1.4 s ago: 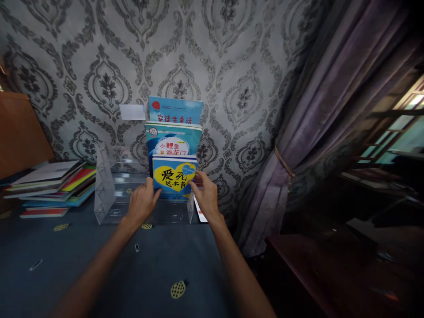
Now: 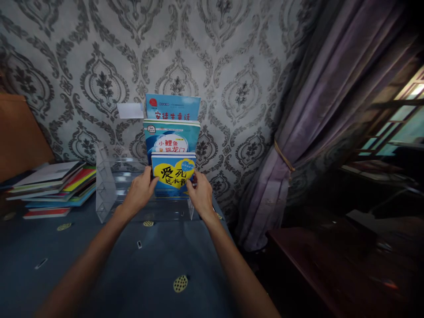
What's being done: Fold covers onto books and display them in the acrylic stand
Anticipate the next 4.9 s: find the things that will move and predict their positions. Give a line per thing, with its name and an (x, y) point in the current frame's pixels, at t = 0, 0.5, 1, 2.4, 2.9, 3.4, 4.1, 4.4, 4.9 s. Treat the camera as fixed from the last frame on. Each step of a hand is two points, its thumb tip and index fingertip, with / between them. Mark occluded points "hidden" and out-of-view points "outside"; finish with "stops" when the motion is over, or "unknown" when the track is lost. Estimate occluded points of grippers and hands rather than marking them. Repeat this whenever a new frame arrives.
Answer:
left hand: (157, 178)/(155, 174) (155, 177)/(155, 174) (156, 177)/(155, 176) (154, 183)/(155, 180) (148, 183)/(157, 179) (149, 187)/(157, 178) (151, 179)/(155, 163) (150, 175)/(156, 159) (137, 178)/(148, 172)
right hand: (188, 181)/(188, 171) (188, 180)/(188, 170) (189, 180)/(188, 171) (197, 181)/(188, 177) (193, 184)/(190, 176) (194, 190)/(192, 181) (190, 180)/(194, 169) (187, 174)/(192, 163) (191, 187)/(196, 178)

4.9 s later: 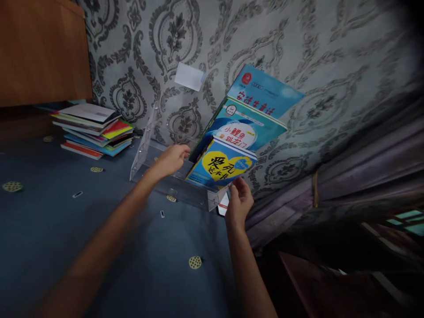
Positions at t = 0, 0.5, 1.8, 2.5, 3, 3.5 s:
left hand: (180, 154)/(190, 152) (185, 169)/(190, 172) (188, 176)/(192, 171) (198, 166)/(203, 147) (200, 167)/(204, 146) (199, 167)/(206, 145)
right hand: (231, 184)/(235, 177) (227, 185)/(230, 178) (223, 184)/(231, 175) (233, 175)/(240, 164) stops

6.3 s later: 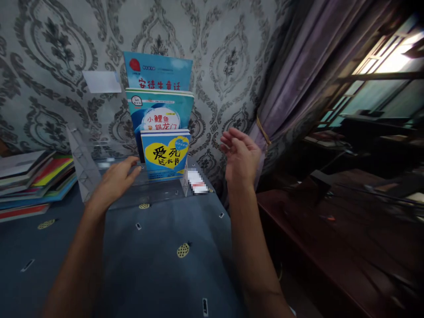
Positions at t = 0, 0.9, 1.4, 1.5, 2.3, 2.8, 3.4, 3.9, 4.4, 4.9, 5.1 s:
thin white booklet: (17, 165) (17, 165) (17, 165) outside (4, 170) outside (2, 173) (6, 180) (3, 197) (23, 244) (63, 245)
left hand: (139, 168)/(140, 161) (4, 148)/outside unknown
right hand: (230, 138)/(228, 130) (195, 152)/(184, 149) (109, 266)/(99, 271) (110, 265)/(100, 269) (110, 263)/(100, 268) (109, 262)/(97, 269) (110, 261)/(97, 270) (110, 261)/(97, 270) (108, 262)/(95, 270) (107, 259)/(92, 266) (111, 241)/(96, 236)

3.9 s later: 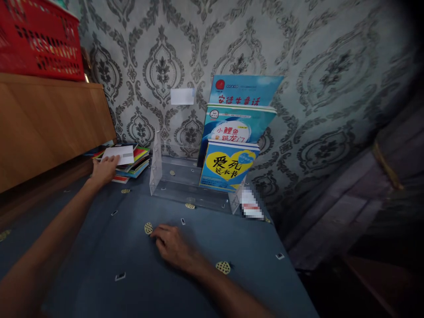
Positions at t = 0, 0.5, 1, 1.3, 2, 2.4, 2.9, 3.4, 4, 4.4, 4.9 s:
thin white booklet: (118, 155) (115, 164) (116, 197) (135, 208) (162, 232) (190, 248) (190, 251) (187, 251) (188, 251) (188, 270) (215, 280)
left hand: (113, 166)/(121, 156) (118, 186)/(124, 177) (126, 208)/(128, 205) (149, 228)/(142, 228) (148, 223)/(141, 214) (168, 235)/(173, 230) (168, 237)/(182, 223) (169, 235)/(172, 221) (170, 235)/(173, 223) (174, 249)/(170, 246) (201, 289)/(198, 288)
right hand: (158, 238)/(149, 239) (157, 238)/(148, 238) (157, 236)/(147, 235) (165, 222)/(156, 213) (158, 242)/(150, 238) (172, 250)/(167, 242) (177, 254)/(180, 230) (204, 257)/(207, 236) (211, 298)/(211, 261) (226, 254)/(212, 242) (201, 248)/(189, 232)

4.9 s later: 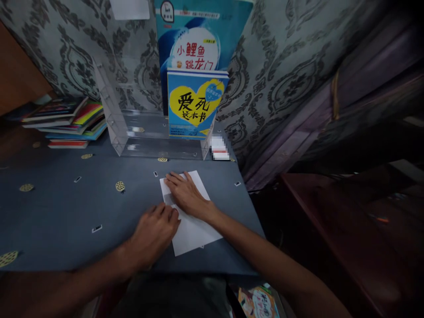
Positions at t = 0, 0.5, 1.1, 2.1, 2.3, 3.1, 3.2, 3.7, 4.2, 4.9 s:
thin white booklet: (189, 210) (190, 211) (171, 202) (171, 202) (170, 202) (165, 202) (164, 202) (163, 204) (163, 204) (168, 229)
left hand: (174, 219)/(173, 219) (170, 206)/(170, 197) (161, 187)/(164, 184) (178, 184)/(188, 178) (179, 183)/(188, 178) (166, 175)/(170, 175) (163, 174)/(163, 176) (163, 175)/(160, 177) (157, 188)/(169, 179) (142, 263)/(158, 223)
right hand: (175, 191)/(163, 182) (186, 185)/(183, 176) (192, 186)/(190, 176) (192, 246)/(188, 233) (192, 246)/(188, 236) (196, 222)/(187, 216) (198, 217)/(189, 212) (178, 244)/(173, 229) (158, 259)/(154, 235) (169, 227)/(166, 208)

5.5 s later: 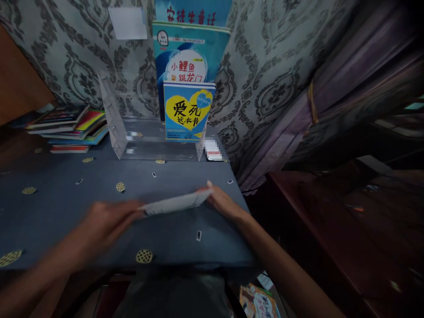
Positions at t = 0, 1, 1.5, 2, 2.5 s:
thin white booklet: (176, 203) (167, 202) (163, 202) stops
right hand: (203, 181)/(189, 202) (166, 250)/(166, 258) (154, 213)/(145, 200) (176, 182)/(169, 175) (176, 185)/(170, 175)

